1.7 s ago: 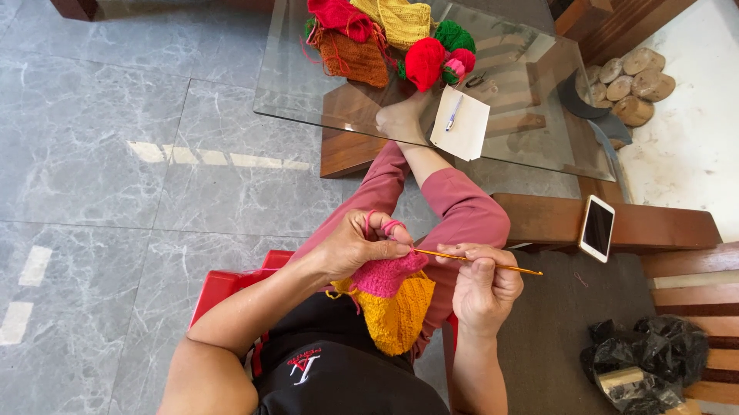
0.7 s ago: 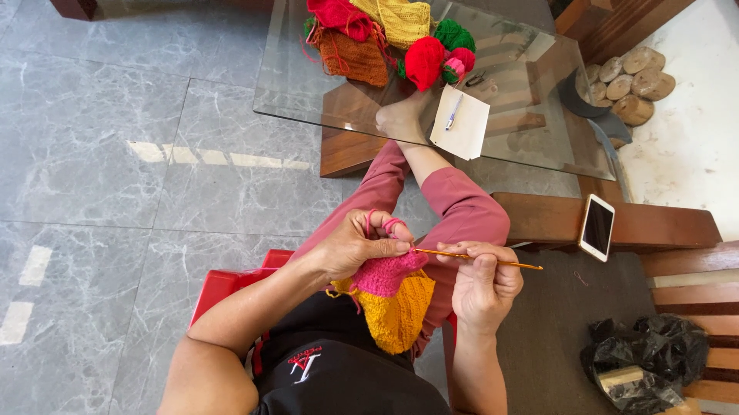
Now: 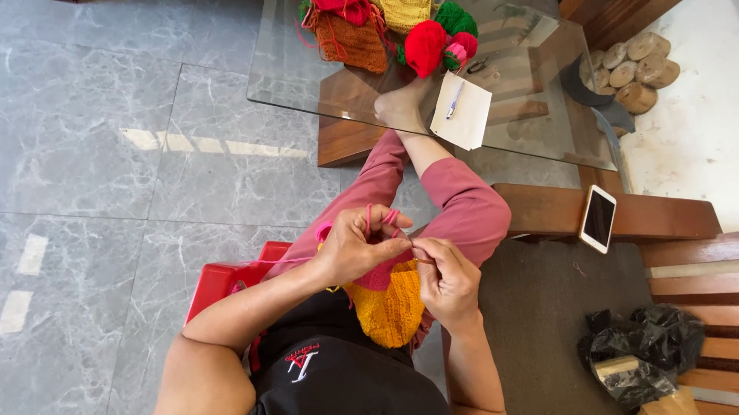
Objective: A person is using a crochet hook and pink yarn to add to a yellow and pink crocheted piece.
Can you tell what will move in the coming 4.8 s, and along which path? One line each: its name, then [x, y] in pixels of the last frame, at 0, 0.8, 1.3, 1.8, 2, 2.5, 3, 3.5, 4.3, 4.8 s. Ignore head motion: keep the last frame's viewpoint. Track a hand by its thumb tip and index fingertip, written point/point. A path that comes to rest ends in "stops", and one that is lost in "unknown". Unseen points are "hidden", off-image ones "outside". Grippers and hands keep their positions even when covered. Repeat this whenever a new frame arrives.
left hand: [409, 247]/[411, 223] [408, 243]/[411, 217] [410, 248]/[423, 241] [413, 250]/[412, 222] [409, 238]/[414, 228] [392, 230]/[383, 232] [358, 199]/[358, 202] [380, 223]/[396, 198] [411, 243]/[414, 242] [413, 252]/[416, 248]
right hand: [418, 249]/[412, 241] [435, 244]/[429, 244] [421, 245]/[417, 242] [420, 243]/[414, 241] [424, 246]/[417, 251] [432, 247]/[425, 253] [432, 247]/[424, 254] [429, 248]/[423, 254] [423, 244]/[421, 242] [426, 247]/[419, 247]

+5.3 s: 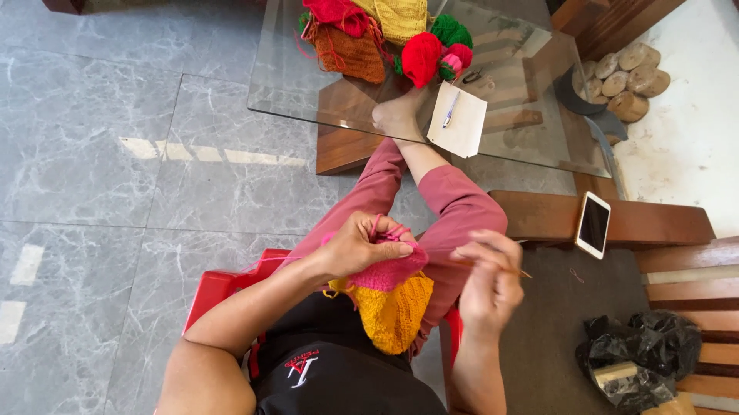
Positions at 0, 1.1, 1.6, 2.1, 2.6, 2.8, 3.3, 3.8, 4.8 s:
orange metal crochet hook: [494, 263] [476, 269] [472, 252] [438, 239] [447, 255] [441, 264] [485, 299] [471, 312] [463, 290]
yellow and pink crocheted piece: [387, 294] [391, 294] [390, 293] [399, 297] [392, 298] [395, 301] [408, 285] [401, 294] [394, 305]
left hand: [418, 250]/[418, 244] [406, 247]/[413, 244] [409, 241]/[409, 235] [415, 251]/[416, 235] [414, 253]/[419, 240] [417, 268]/[392, 182] [364, 192]/[363, 208] [404, 229]/[384, 168] [417, 289]/[404, 189]
right hand: [485, 259]/[461, 253] [490, 273]/[463, 264] [492, 252]/[459, 256] [464, 236]/[441, 235] [442, 254]/[442, 245] [437, 262]/[431, 249] [484, 301]/[487, 290] [472, 314]/[470, 303] [463, 295]/[461, 283]

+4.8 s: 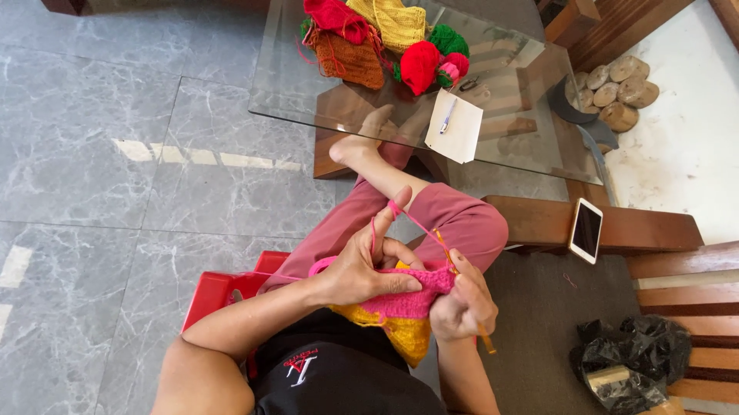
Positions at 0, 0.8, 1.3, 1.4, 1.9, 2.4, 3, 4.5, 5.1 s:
orange metal crochet hook: [463, 289] [474, 266] [436, 308] [424, 285] [465, 314] [442, 282] [446, 282] [461, 291] [462, 291]
yellow and pink crocheted piece: [395, 303] [396, 305] [390, 302] [391, 301] [385, 305] [389, 305] [391, 302] [405, 313] [409, 317]
left hand: [418, 287]/[406, 189] [411, 288]/[418, 197] [407, 264]/[398, 190] [409, 269]/[396, 185] [406, 271]/[419, 213] [415, 278]/[420, 213] [417, 278]/[424, 211] [389, 299]/[409, 187] [380, 318]/[434, 231]
right hand: [463, 294]/[461, 282] [493, 264]/[473, 266] [418, 285]/[422, 272] [418, 277]/[419, 274] [464, 322]/[462, 303] [437, 280]/[432, 268] [435, 280]/[426, 269] [473, 285]/[458, 285] [473, 289]/[458, 287]

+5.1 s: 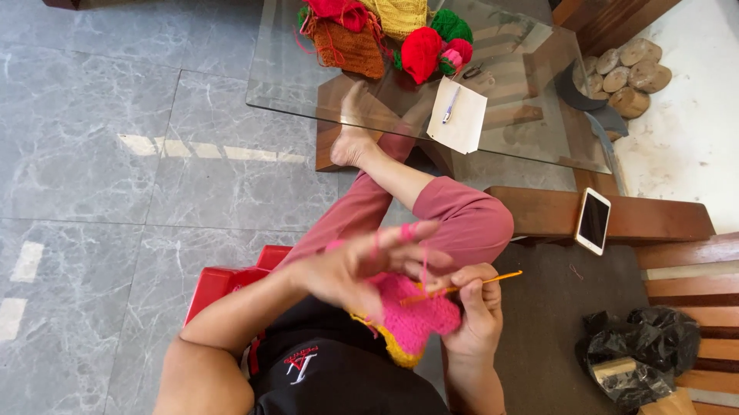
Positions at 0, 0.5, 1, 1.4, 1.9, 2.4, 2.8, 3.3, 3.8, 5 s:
orange metal crochet hook: [462, 287] [418, 270] [473, 307] [471, 308] [459, 320] [461, 310] [465, 305] [438, 267] [476, 261] [480, 267]
yellow and pink crocheted piece: [409, 314] [384, 306] [383, 298] [380, 300] [378, 301] [379, 303] [377, 301] [384, 300] [402, 289] [396, 294]
left hand: [376, 316]/[432, 227] [408, 278]/[411, 203] [404, 270]/[421, 228] [405, 277]/[427, 236] [389, 280]/[420, 250] [385, 277]/[407, 252] [386, 275]/[394, 247] [418, 277]/[408, 190] [374, 236]/[366, 231] [416, 276]/[420, 196]
right hand: [473, 284]/[458, 283] [422, 295]/[424, 283] [466, 300]/[462, 292] [467, 307]/[459, 294] [451, 316]/[445, 308] [456, 311]/[440, 292] [464, 310]/[440, 287] [438, 261]/[427, 257] [494, 255]/[477, 258] [500, 271]/[479, 263]

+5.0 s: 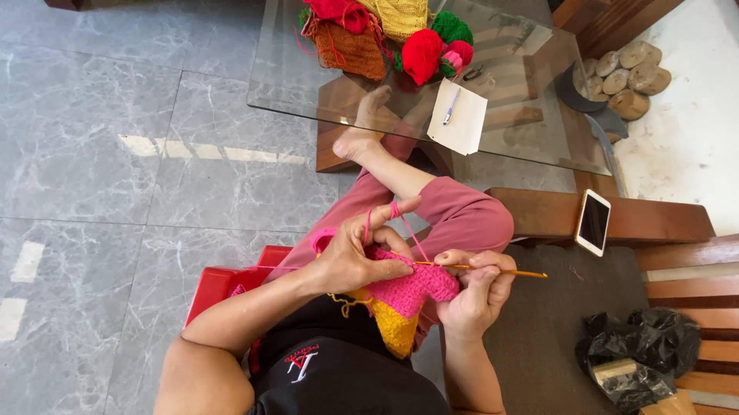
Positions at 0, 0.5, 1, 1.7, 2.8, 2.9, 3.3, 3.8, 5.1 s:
orange metal crochet hook: [480, 269] [483, 279] [472, 286] [464, 302] [457, 313] [454, 326] [460, 303] [428, 293] [446, 277]
yellow and pink crocheted piece: [396, 295] [394, 294] [392, 295] [388, 291] [396, 320] [389, 318] [394, 314] [391, 304] [387, 302]
left hand: [416, 277]/[420, 197] [411, 272]/[424, 209] [401, 265]/[423, 217] [400, 256]/[405, 234] [383, 311]/[415, 197] [402, 259]/[421, 224] [354, 332]/[428, 224] [417, 277]/[386, 199] [412, 276]/[424, 210]
right hand: [500, 272]/[480, 264] [496, 279]/[476, 277] [460, 282]/[453, 270] [465, 306]/[464, 286] [470, 306]/[453, 309] [465, 322]/[448, 322] [472, 301]/[454, 300] [422, 288]/[425, 280] [447, 274]/[437, 271]

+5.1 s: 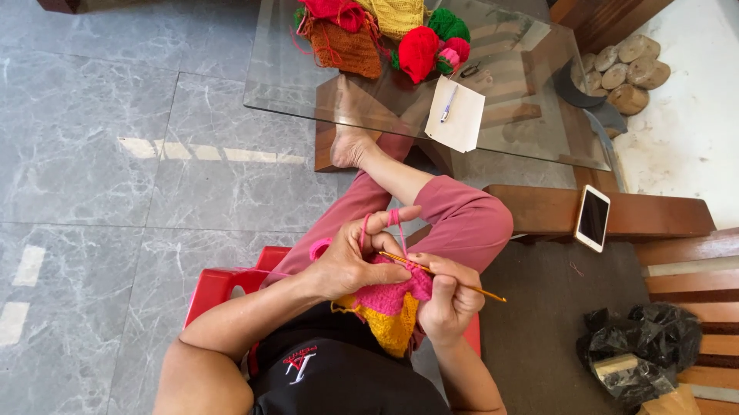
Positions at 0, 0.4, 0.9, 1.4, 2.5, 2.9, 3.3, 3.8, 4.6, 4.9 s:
orange metal crochet hook: [443, 276] [441, 296] [445, 316] [447, 318] [443, 312] [459, 303] [445, 275] [420, 272] [464, 293] [475, 296]
yellow and pink crocheted piece: [385, 301] [377, 301] [387, 312] [387, 319] [382, 313] [390, 310] [389, 297] stops
left hand: [409, 275]/[421, 208] [378, 239]/[372, 243] [349, 347]/[411, 224] [391, 326]/[415, 202] [362, 294]/[396, 280] [416, 295]/[422, 226] [412, 268]/[406, 205] [417, 262]/[403, 201] [409, 267]/[416, 232] [405, 270]/[414, 242]
right hand: [444, 272]/[434, 269] [451, 291]/[435, 293] [455, 313]/[437, 314] [462, 316]/[442, 315] [455, 308]/[439, 307] [459, 303]/[450, 294] [444, 276]/[439, 266] [410, 268]/[414, 262] [464, 296]/[461, 283] [473, 297]/[464, 285]

